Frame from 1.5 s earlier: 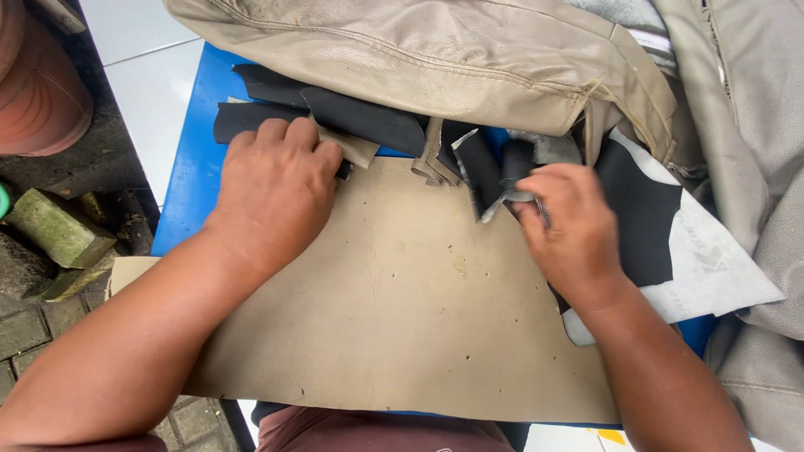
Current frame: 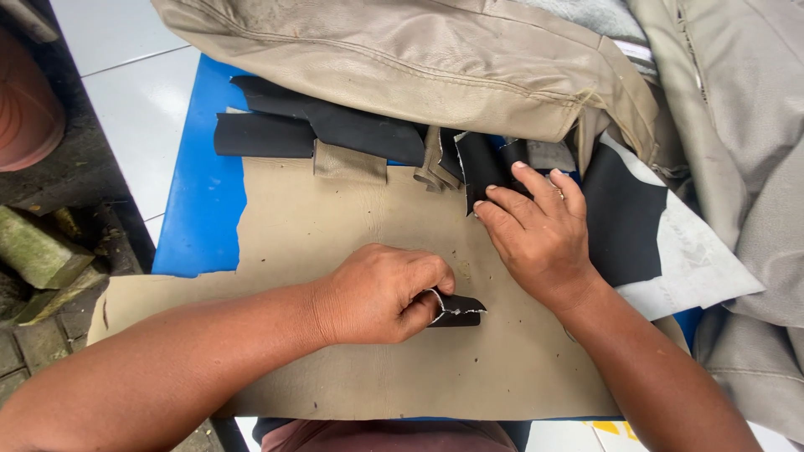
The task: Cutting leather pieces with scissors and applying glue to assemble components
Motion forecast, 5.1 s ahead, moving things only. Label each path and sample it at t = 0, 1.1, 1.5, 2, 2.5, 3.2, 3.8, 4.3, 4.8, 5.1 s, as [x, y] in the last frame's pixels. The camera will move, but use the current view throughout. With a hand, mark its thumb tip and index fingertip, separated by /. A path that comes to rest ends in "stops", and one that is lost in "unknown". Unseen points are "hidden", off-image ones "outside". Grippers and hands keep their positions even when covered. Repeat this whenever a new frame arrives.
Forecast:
small black leather piece: [455, 310] [451, 304] [455, 304] [439, 258] [444, 261] [462, 243] [452, 253] [445, 258] stops
beige leather jacket: [452, 65] [432, 1] [448, 36] stops
left hand: [433, 295]/[440, 290] [420, 285]/[442, 279] [423, 285]/[443, 279] [422, 249]/[422, 242] [424, 250]/[427, 243] [417, 279]/[433, 273] [414, 272]/[423, 263] [415, 251]/[412, 241] [418, 244]/[410, 241] [416, 242]/[405, 244]
right hand: [479, 207]/[480, 207] [467, 72]/[458, 23] [486, 87]/[468, 67] [456, 253]/[458, 233] [467, 249]/[464, 244] [491, 228]/[493, 234] [489, 230]/[482, 219] [474, 283]/[484, 285] [470, 264]/[480, 277] [471, 266]/[482, 278]

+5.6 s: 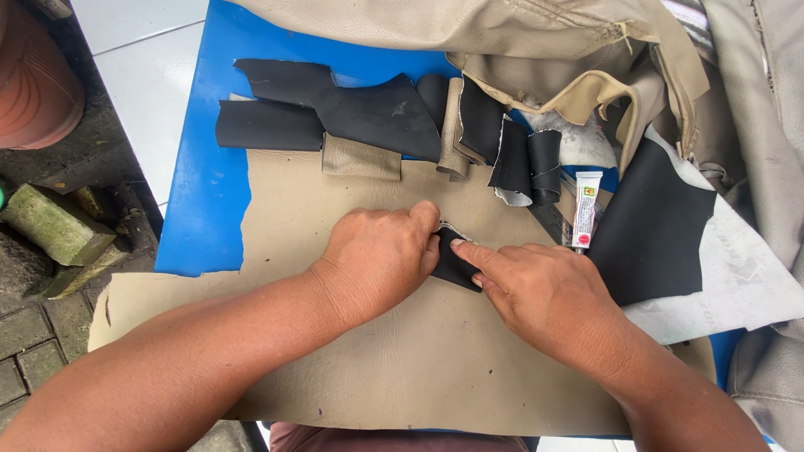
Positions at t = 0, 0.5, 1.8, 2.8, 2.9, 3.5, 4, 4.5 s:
small black leather piece: [454, 260] [451, 259] [455, 258] [445, 294] [443, 292] [440, 246] [454, 278] [467, 291]
left hand: [426, 236]/[415, 237] [416, 245]/[410, 255] [418, 243]/[409, 230] [435, 267]/[439, 274] [433, 264]/[436, 271] [398, 203]/[397, 216] [448, 264]/[446, 271] [446, 277]/[471, 233]
right hand: [484, 273]/[463, 249] [487, 272]/[469, 255] [486, 250]/[484, 248] [460, 276]/[458, 273] [458, 274]/[456, 274] [458, 290]/[458, 306] [469, 282]/[470, 288] [499, 289]/[497, 244]

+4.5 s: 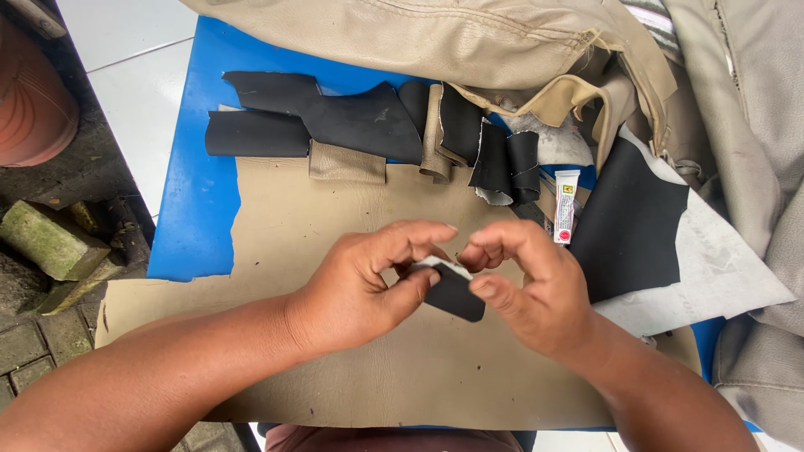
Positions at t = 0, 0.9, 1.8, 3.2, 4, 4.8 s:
small black leather piece: [451, 289] [443, 264] [504, 146] [494, 138] stops
large black leather piece: [364, 122] [364, 122] [385, 130] [427, 251] [439, 259] [431, 247]
left hand: [429, 276]/[451, 232] [442, 259]/[440, 252] [385, 143]/[388, 129] [441, 225]/[442, 209] [409, 234]/[454, 202] [410, 215]/[428, 165]
right hand: [479, 285]/[477, 242] [453, 281]/[455, 251] [496, 208]/[499, 193] [471, 235]/[469, 195] [485, 219]/[480, 215] [548, 232]/[542, 161]

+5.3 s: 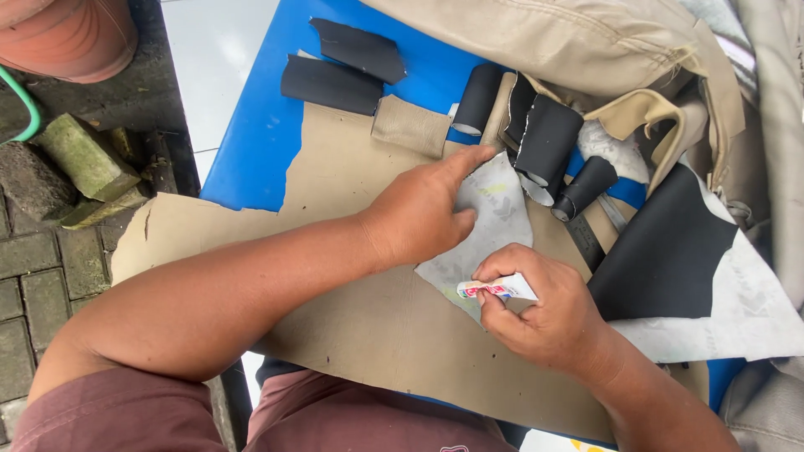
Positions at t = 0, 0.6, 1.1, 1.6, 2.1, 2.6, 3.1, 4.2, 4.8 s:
large black leather piece: [484, 232] [488, 231] [487, 231] [485, 235] [487, 235] [465, 214] [455, 227] [450, 225] [480, 232]
glue tube: [498, 289] [499, 285] [496, 288] [511, 289] [500, 286] [558, 246] [524, 213] stops
left hand: [466, 212]/[486, 150] [457, 217]/[497, 146] [454, 214]/[499, 147] [454, 212]/[498, 146] [456, 213]/[497, 145] [440, 178]/[469, 97] [426, 186]/[466, 128] [423, 184]/[455, 128] [466, 232]/[438, 223]
right hand: [480, 290]/[482, 277] [495, 286]/[485, 278] [492, 291]/[485, 287] [511, 296]/[501, 291] [490, 294]/[486, 289] [554, 262]/[556, 197] [484, 267]/[495, 280] [475, 278]/[489, 285] [528, 230]/[528, 232]

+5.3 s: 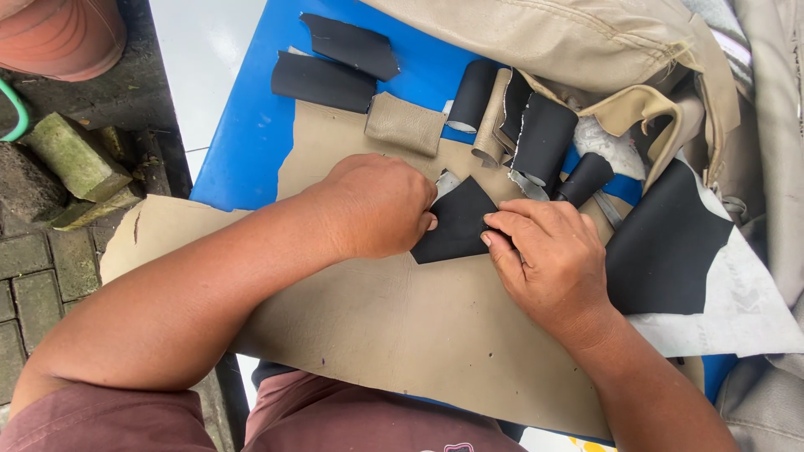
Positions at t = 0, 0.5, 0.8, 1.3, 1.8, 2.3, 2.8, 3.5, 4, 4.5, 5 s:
large black leather piece: [456, 222] [447, 222] [442, 220] [452, 221] [447, 222] [450, 220] [451, 208] [525, 231] [536, 255] [524, 222] [501, 216]
left hand: [426, 212]/[404, 216] [414, 216]/[394, 225] [410, 213]/[393, 222] [415, 216]/[434, 204] [430, 238]/[431, 205] [426, 242]/[445, 199] [459, 232]/[446, 194] [495, 247]/[496, 242] [492, 268]/[490, 268] [487, 226]/[485, 228] [494, 229]/[494, 216]
right hand: [490, 228]/[492, 221] [478, 229]/[475, 223] [457, 250]/[461, 221] [461, 259]/[469, 203] [457, 276]/[466, 222] [463, 281]/[466, 242] [465, 238]/[454, 234] [519, 228]/[540, 176] [527, 235]/[562, 174] [521, 232]/[521, 189] [518, 230]/[505, 219]

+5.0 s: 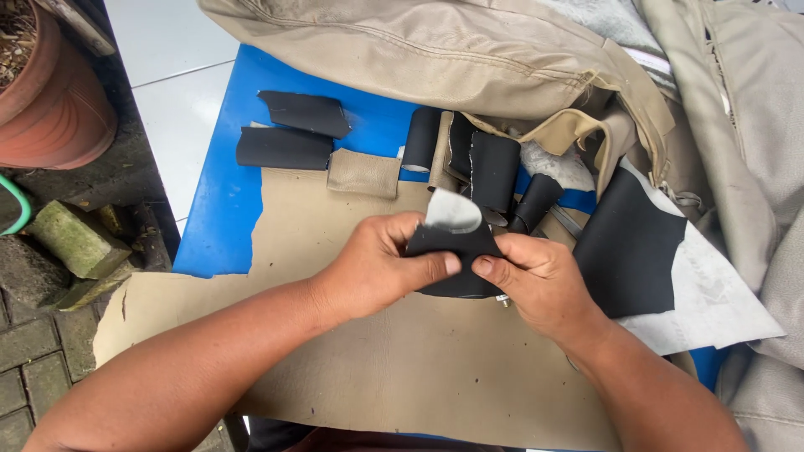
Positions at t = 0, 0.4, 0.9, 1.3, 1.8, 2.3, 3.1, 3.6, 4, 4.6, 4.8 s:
large black leather piece: [454, 251] [500, 193] [511, 172] [522, 178] stops
rectangular black leather piece: [284, 148] [284, 148] [275, 147] [347, 187] [443, 241] [457, 260] [449, 255] [421, 254] [421, 244] stops
glue tube: [502, 299] [502, 299] [502, 299] [502, 299] [502, 299] [502, 299] [502, 299] [488, 260] [476, 265] [445, 287] [454, 277]
left hand: [453, 262]/[452, 250] [434, 229]/[440, 216] [307, 150]/[325, 111] [302, 139]/[308, 126] [426, 212]/[442, 194] [471, 293]/[460, 234] [414, 216]/[426, 210] [405, 230]/[415, 220] [394, 277]/[407, 264] stops
right hand: [479, 259]/[467, 250] [535, 216]/[539, 204] [489, 220]/[513, 180] [477, 242]/[483, 226] [483, 257]/[475, 229] [468, 270]/[479, 249] [482, 277]/[494, 249] [504, 285]/[514, 275] [493, 292]/[486, 256] [434, 287]/[426, 273] [448, 273]/[436, 261]

